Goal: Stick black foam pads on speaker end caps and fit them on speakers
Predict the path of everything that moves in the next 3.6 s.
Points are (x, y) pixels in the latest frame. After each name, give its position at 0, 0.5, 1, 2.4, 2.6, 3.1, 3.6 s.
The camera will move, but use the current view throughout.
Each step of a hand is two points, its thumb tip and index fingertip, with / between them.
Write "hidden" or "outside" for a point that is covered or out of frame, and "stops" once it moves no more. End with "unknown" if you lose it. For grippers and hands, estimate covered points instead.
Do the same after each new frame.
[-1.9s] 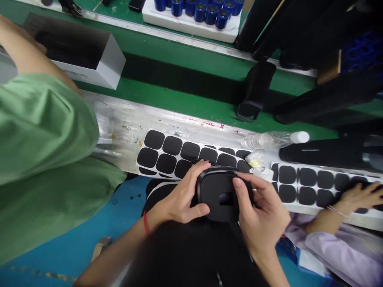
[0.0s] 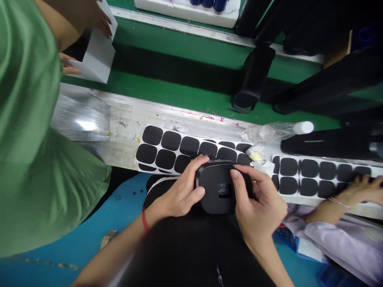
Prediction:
left hand: (207, 193)/(208, 157) (212, 209)/(209, 158) (213, 205)/(206, 158) (219, 156)/(220, 162) (219, 157)/(220, 163) (220, 177)/(220, 156) (225, 190)/(219, 156)
right hand: (234, 172)/(234, 168) (222, 182)/(234, 166) (218, 192)/(277, 159) (242, 161)/(228, 165) (234, 162)/(225, 160) (220, 207)/(236, 158) (246, 166)/(224, 158)

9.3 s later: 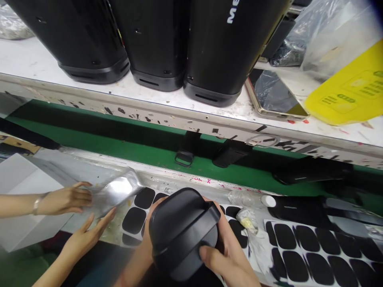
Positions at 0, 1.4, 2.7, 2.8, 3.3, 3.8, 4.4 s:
black speaker with handle: (183, 235) (158, 150) (160, 144) (160, 144) (160, 144) (160, 144) hidden
black speaker with handle: (188, 148) (188, 148) (189, 172) (182, 154) (191, 144) (184, 142) (175, 141)
black speaker with handle: (230, 153) (230, 153) (230, 153) (230, 153) (230, 153) (230, 153) (227, 178)
left hand: (103, 219)/(113, 206) (166, 141)/(163, 135) (179, 170)/(168, 182) (185, 162)/(174, 170) (198, 149)/(194, 148) (235, 147)/(231, 139) (216, 170)/(216, 154)
right hand: (194, 238)/(194, 199) (219, 240)/(229, 235) (210, 239)/(211, 229) (215, 245)/(213, 236) (217, 241)/(220, 225) (220, 241)/(227, 223) (222, 240)/(218, 228)

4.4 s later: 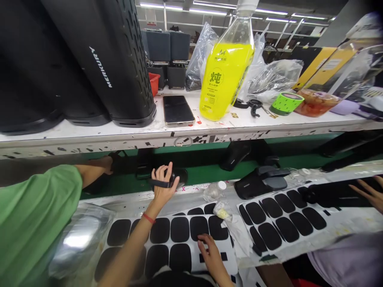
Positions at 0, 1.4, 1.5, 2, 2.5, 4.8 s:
black speaker with handle: (169, 179) (156, 269) (157, 270) (160, 281) outside (164, 285)
left hand: (176, 177)/(171, 163) outside/(147, 234) outside/(146, 234) outside/(155, 243) outside/(162, 252) outside/(161, 247)
right hand: (196, 239)/(195, 231) outside/(168, 225) outside/(169, 230) (206, 264)/(203, 240) (220, 224)/(222, 218) (218, 226)/(221, 222)

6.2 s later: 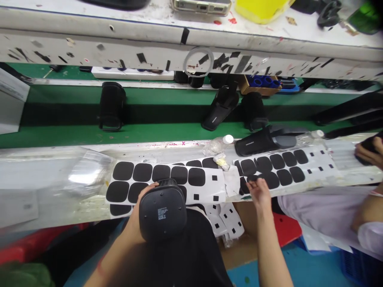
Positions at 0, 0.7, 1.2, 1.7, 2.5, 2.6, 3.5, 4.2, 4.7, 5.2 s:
black foam pad with cutout: (251, 183) (236, 167) (226, 167) (239, 185) (212, 162) (209, 174) (173, 212) stops
crumpled plastic wrapper with yellow contents: (225, 167) (227, 171) (219, 174) (214, 175) stops
right hand: (251, 176)/(247, 174) (227, 177)/(237, 173) (215, 177)/(225, 174) (245, 182)/(250, 184) (215, 186)/(224, 178) (214, 188)/(220, 182) (174, 193)/(178, 198) (176, 193)/(182, 195) (175, 194)/(182, 197) (173, 194)/(179, 196)

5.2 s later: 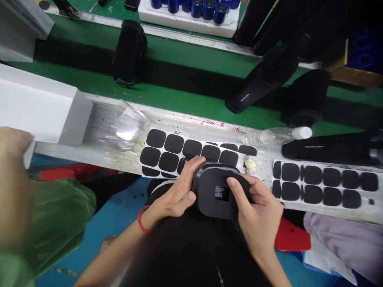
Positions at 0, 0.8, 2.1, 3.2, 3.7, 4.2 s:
black foam pad with cutout: (221, 193) (288, 210) (222, 198) (223, 199) (224, 197) (220, 194)
left hand: (198, 201)/(206, 160) (202, 226)/(203, 162) (197, 190)/(211, 163) (204, 187)/(211, 165) (208, 218)/(212, 164) (208, 222)/(206, 162)
right hand: (229, 178)/(230, 181) (291, 194)/(271, 187) (231, 182)/(232, 184) (232, 184)/(233, 187) (230, 183)/(232, 186) (229, 180)/(229, 183)

